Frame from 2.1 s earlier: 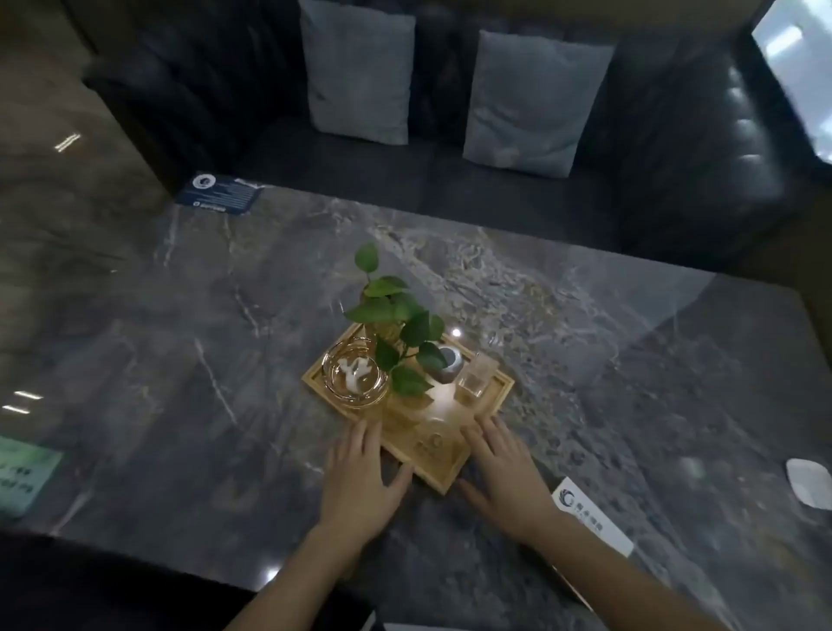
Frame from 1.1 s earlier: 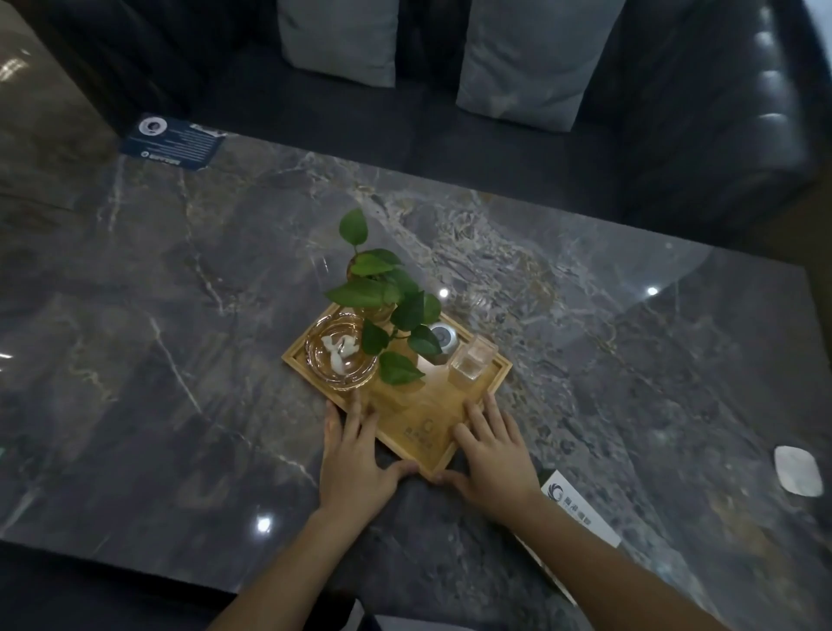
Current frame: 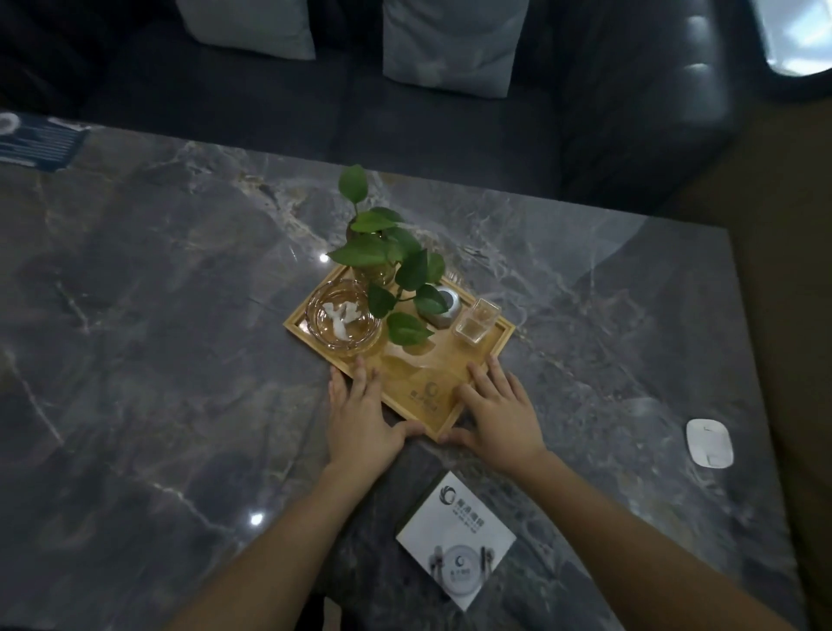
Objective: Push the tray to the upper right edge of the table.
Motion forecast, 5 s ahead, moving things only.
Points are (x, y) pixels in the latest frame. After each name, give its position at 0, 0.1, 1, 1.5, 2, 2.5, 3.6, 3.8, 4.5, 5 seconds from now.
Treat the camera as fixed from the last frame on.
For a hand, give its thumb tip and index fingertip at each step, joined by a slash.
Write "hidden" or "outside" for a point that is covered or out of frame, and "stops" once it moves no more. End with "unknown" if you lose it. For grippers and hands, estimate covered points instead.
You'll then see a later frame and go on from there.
wooden tray with plant and glassware: (400, 334) (411, 333) (473, 326) (504, 321) (537, 319) (559, 316) (559, 315) (560, 315) (590, 320) (626, 318)
left hand: (426, 415)/(375, 359) (434, 414)/(382, 356) (494, 409)/(439, 347) (522, 402)/(471, 338) (530, 399)/(495, 328) (522, 389)/(507, 321) (546, 403)/(533, 357) (544, 404)/(532, 357) (568, 410)/(558, 361) (606, 405)/(596, 359)
right hand: (439, 431)/(455, 390) (447, 430)/(462, 390) (507, 425)/(519, 384) (532, 419)/(545, 382) (537, 417)/(568, 399) (520, 408)/(559, 399) (615, 405)/(616, 388) (608, 402)/(614, 389) (635, 404)/(639, 405) (675, 402)/(677, 400)

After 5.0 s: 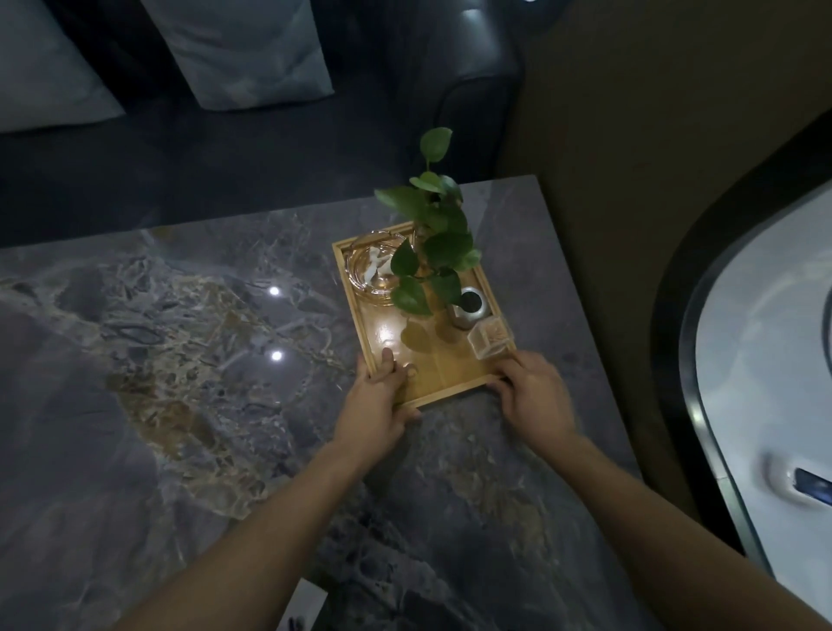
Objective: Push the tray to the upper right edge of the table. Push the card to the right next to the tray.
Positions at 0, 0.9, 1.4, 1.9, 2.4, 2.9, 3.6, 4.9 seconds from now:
wooden tray with plant and glassware: (425, 308) (495, 297) (511, 296) (526, 293) (526, 302) stops
white printed square card: (303, 609) (303, 609) (303, 609) (303, 609) (303, 609) (303, 609) (303, 609) (267, 607)
left hand: (418, 409)/(406, 361) (487, 396)/(474, 355) (500, 395)/(489, 350) (512, 392)/(501, 348) (512, 406)/(491, 349) (405, 508)/(379, 432) outside/(228, 555) outside/(234, 586)
right hand: (493, 381)/(498, 377) (564, 376)/(561, 370) (578, 399)/(576, 376) (593, 405)/(589, 373) (561, 419)/(582, 373) (460, 506)/(488, 438) outside/(330, 563) outside/(294, 589)

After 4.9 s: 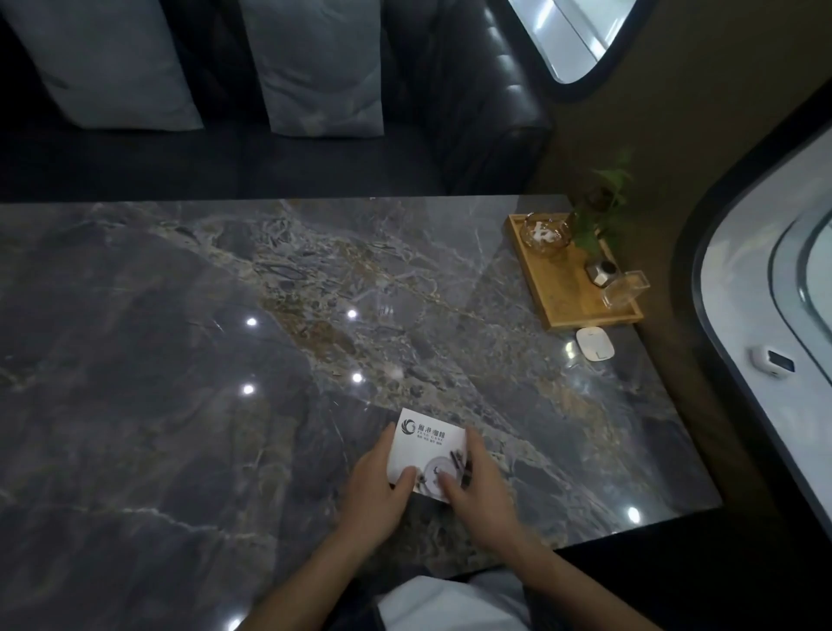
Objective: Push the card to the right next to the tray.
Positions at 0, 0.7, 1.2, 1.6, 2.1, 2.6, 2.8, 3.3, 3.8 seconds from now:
white printed square card: (426, 454) (494, 421) (543, 403) (571, 400) (622, 392) (649, 383) (657, 379) (665, 369) (680, 366)
left hand: (413, 467)/(413, 426) (464, 427)/(462, 398) (508, 389)/(491, 378) (558, 417)/(528, 395) (601, 403)/(593, 383) (633, 388)/(618, 375) (646, 383)/(628, 370) (641, 377)/(627, 366) (637, 371)/(647, 370)
right hand: (442, 468)/(452, 433) (524, 428)/(526, 415) (570, 422)/(560, 423) (601, 421)/(594, 415) (650, 421)/(651, 398) (657, 425)/(646, 390) (659, 423)/(646, 388) (660, 409)/(655, 370) (663, 390)/(649, 383)

